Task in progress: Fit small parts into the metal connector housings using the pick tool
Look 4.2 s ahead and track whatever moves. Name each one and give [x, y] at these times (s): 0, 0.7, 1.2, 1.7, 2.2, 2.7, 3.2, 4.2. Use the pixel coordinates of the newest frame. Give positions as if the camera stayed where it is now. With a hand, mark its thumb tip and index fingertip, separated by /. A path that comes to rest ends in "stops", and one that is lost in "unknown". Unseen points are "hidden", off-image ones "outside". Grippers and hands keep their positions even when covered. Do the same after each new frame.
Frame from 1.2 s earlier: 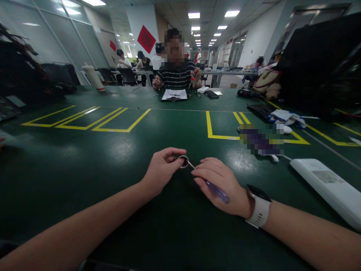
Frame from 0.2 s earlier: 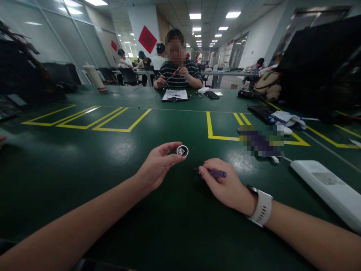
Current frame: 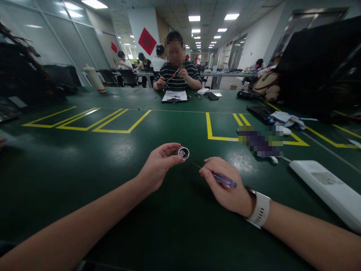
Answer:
round metal connector housing: [183, 153] [188, 160] [180, 154] [189, 158] [194, 164] [187, 157] [185, 157] [185, 163]
purple-handled pick tool: [217, 176] [217, 184] [214, 167] [214, 168] [217, 164] [215, 168] [216, 184] [208, 188]
left hand: [185, 158]/[181, 146] [190, 165]/[189, 153] [183, 157]/[181, 147] [191, 163]/[189, 151] [194, 170]/[195, 157] [189, 161]/[188, 149] [186, 160]/[186, 149] [187, 162]/[189, 154]
right hand: [203, 172]/[200, 178] [202, 181]/[196, 179] [203, 163]/[201, 173] [202, 163]/[202, 174] [205, 160]/[204, 171] [202, 163]/[202, 174] [202, 180]/[196, 180] [196, 183]/[190, 181]

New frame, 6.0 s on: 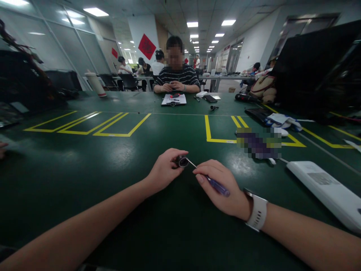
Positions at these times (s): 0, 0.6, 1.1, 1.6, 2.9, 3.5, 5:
round metal connector housing: [182, 162] [181, 145] [181, 149] [184, 153] stops
purple-handled pick tool: [210, 180] [204, 149] [203, 155] [202, 159] [202, 153] stops
left hand: [185, 170]/[189, 154] [189, 149]/[184, 144] [188, 150]/[183, 151] [190, 152]/[186, 154] [186, 155]/[187, 157] stops
right hand: [199, 179]/[192, 177] [196, 150]/[195, 149] [195, 152]/[191, 156] [195, 157]/[192, 161] [202, 149]/[200, 155] [201, 151]/[199, 158] [203, 149]/[203, 156]

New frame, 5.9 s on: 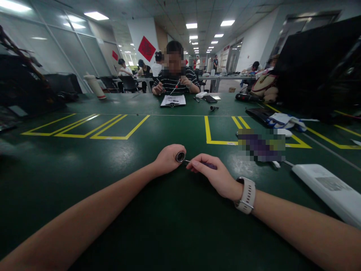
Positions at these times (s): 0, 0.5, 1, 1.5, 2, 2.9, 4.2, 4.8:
right hand: [193, 163]/[188, 168] [192, 164]/[190, 171] [199, 155]/[196, 162] [199, 155]/[197, 161] [195, 161]/[192, 169] [198, 157]/[195, 163] [196, 160]/[191, 167] [197, 156]/[194, 162]

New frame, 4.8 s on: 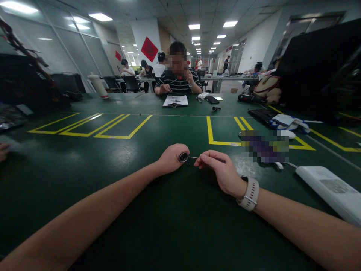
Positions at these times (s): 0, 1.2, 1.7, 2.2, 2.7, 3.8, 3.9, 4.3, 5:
right hand: [201, 156]/[197, 162] [197, 159]/[193, 166] [200, 159]/[195, 165] [202, 154]/[199, 161] [196, 162]/[194, 169] [201, 152]/[197, 158] [202, 151]/[198, 158] [197, 158]/[194, 165] [204, 149]/[202, 157]

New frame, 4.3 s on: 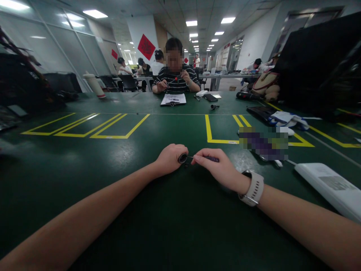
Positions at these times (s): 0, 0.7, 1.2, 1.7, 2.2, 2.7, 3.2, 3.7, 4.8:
round metal connector housing: [183, 158] [182, 159] [182, 157] [180, 155] [174, 144] [154, 131] [172, 153] [180, 165] [193, 184]
purple-handled pick tool: [204, 157] [201, 155] [203, 156] [205, 155] [204, 152] [187, 213] [225, 184] [227, 189] [231, 219]
left hand: [184, 157]/[184, 160] [183, 157]/[184, 160] [183, 158]/[184, 159] [185, 156]/[183, 157] [183, 145]/[177, 146] [171, 127]/[163, 136] [174, 157]/[177, 146] [183, 170]/[186, 156] [198, 191]/[202, 176]
right hand: [195, 157]/[192, 164] [202, 148]/[200, 156] [204, 149]/[203, 158] [202, 151]/[202, 159] [198, 154]/[195, 154] [197, 225]/[178, 223] [221, 176]/[216, 188] [220, 182]/[221, 199] [218, 217]/[210, 216]

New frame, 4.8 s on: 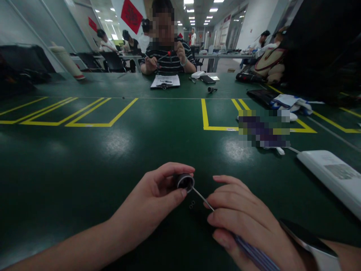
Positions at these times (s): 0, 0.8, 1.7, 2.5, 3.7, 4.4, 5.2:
purple-handled pick tool: [232, 233] [233, 236] [233, 229] [229, 230] [237, 226] [235, 197] [229, 226]
left hand: [191, 192]/[195, 171] [189, 189]/[194, 175] [187, 187]/[195, 174] [187, 189]/[197, 176] [186, 191]/[198, 181] [185, 186]/[191, 171] [188, 186]/[194, 173]
right hand: [215, 229]/[205, 229] [216, 234]/[207, 233] [217, 230]/[207, 225] [214, 227]/[204, 222] [220, 223]/[208, 226] [220, 196]/[210, 200] [213, 224]/[202, 219]

